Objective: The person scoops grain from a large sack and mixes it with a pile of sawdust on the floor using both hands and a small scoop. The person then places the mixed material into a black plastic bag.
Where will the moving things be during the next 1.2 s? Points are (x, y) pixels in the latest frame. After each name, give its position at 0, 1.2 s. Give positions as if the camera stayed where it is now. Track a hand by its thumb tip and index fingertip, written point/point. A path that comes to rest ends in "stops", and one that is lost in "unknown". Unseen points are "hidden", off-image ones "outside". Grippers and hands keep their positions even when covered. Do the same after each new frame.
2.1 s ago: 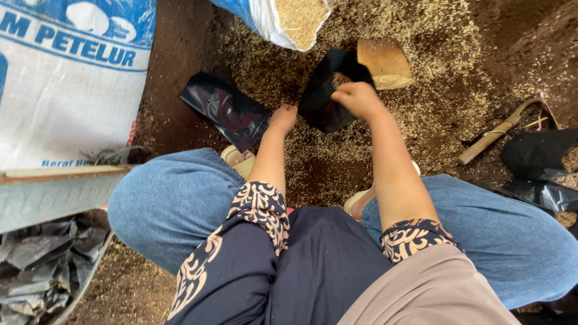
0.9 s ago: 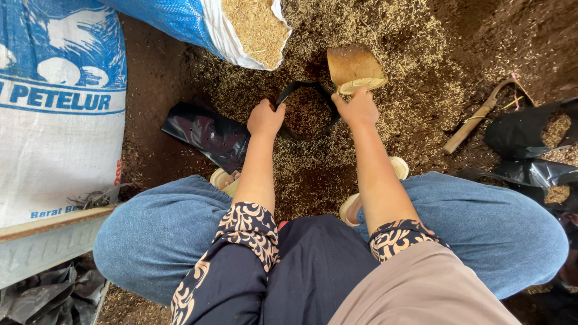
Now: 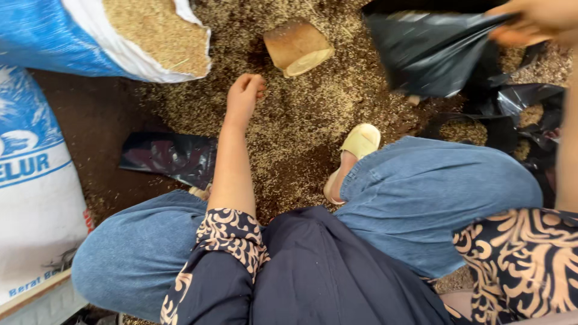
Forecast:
left hand: (259, 77)/(263, 82) (245, 124)/(245, 125)
right hand: (483, 15)/(481, 35) (452, 0)/(455, 11)

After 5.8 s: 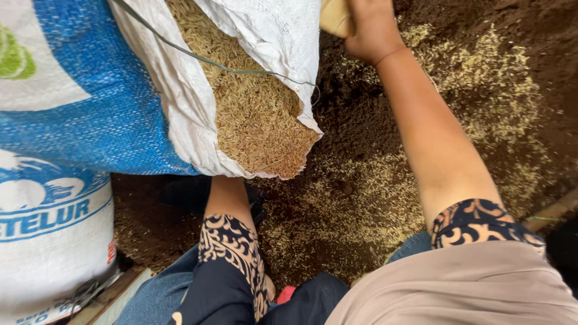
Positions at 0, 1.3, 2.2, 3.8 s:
yellowish plastic scoop: (336, 16) hidden (434, 128) (451, 147)
left hand: (261, 117)/(237, 102) (289, 102)/(265, 83) (360, 151)/(362, 127) (359, 154)/(348, 140)

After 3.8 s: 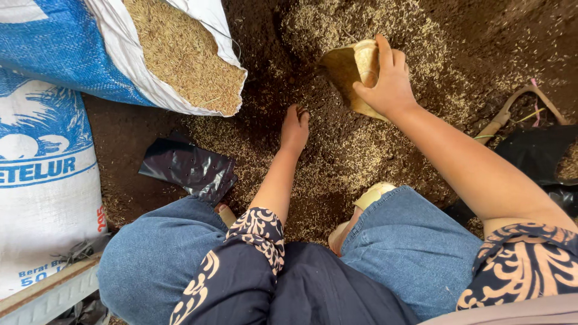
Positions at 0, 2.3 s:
left hand: (305, 115)/(298, 108) (278, 109)/(257, 109)
right hand: (356, 88)/(379, 33) outside

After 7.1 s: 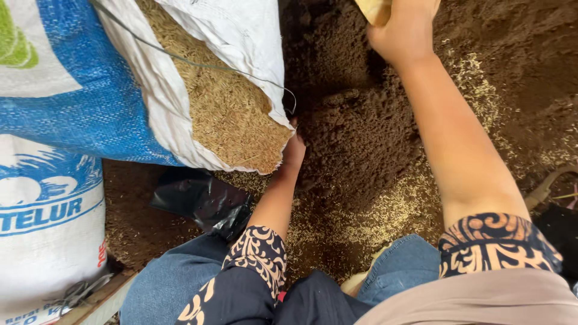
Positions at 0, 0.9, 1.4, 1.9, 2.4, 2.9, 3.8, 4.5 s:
yellowish plastic scoop: (377, 11) (411, 127) (368, 178) (392, 162) (415, 156) (415, 156) (464, 45) (460, 16)
left hand: (300, 139)/(296, 122) (318, 156)/(314, 134) (311, 170)/(312, 151) (315, 149)/(316, 140) (341, 150)/(353, 159) (343, 163)/(355, 186) (329, 126)/(301, 102) (339, 66)/(311, 58)
right hand: (379, 19)/outside (421, 140)/(427, 97) (388, 196)/(383, 160) (388, 180)/(408, 128) (356, 189)/(360, 172) (357, 171)/(352, 173) (460, 68)/(502, 20) (457, 31)/outside

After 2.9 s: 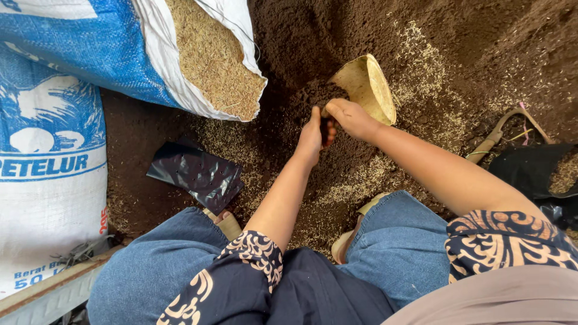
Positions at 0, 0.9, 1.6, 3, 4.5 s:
yellowish plastic scoop: (367, 88) outside outside (366, 81) (376, 84)
left hand: (316, 109)/(329, 129) (305, 88)/(281, 69) (312, 46)/(291, 46) (320, 94)/(318, 80) (319, 105)/(318, 104)
right hand: (326, 110)/(325, 118) (394, 17)/outside (398, 4)/outside (364, 103)/(386, 61) (330, 101)/(335, 92)

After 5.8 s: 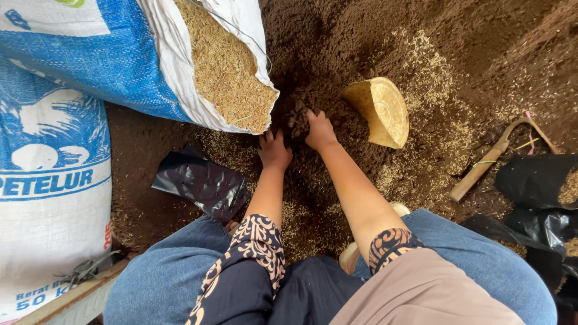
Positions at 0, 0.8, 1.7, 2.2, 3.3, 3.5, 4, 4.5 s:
yellowish plastic scoop: (379, 109) (379, 109) (379, 109) (366, 102) (377, 135) (366, 132) stops
open blue and white grain sack: (152, 60) (152, 60) (152, 60) (152, 60) (152, 60) (153, 53) (176, 61) (160, 55)
left hand: (288, 151)/(280, 132) (263, 184)/(244, 160) (274, 124)/(260, 116) (293, 155)/(290, 134) (244, 132)/(203, 134) (177, 138)/(192, 126) (183, 129)/(213, 108) (194, 129)/(223, 114)
right hand: (311, 140)/(309, 111) (297, 190)/(317, 152) (317, 140)/(310, 127) (355, 97)/(358, 86) (357, 120)/(406, 104) (256, 89)/(241, 71) (210, 98)/(219, 91) (198, 70)/(191, 59)

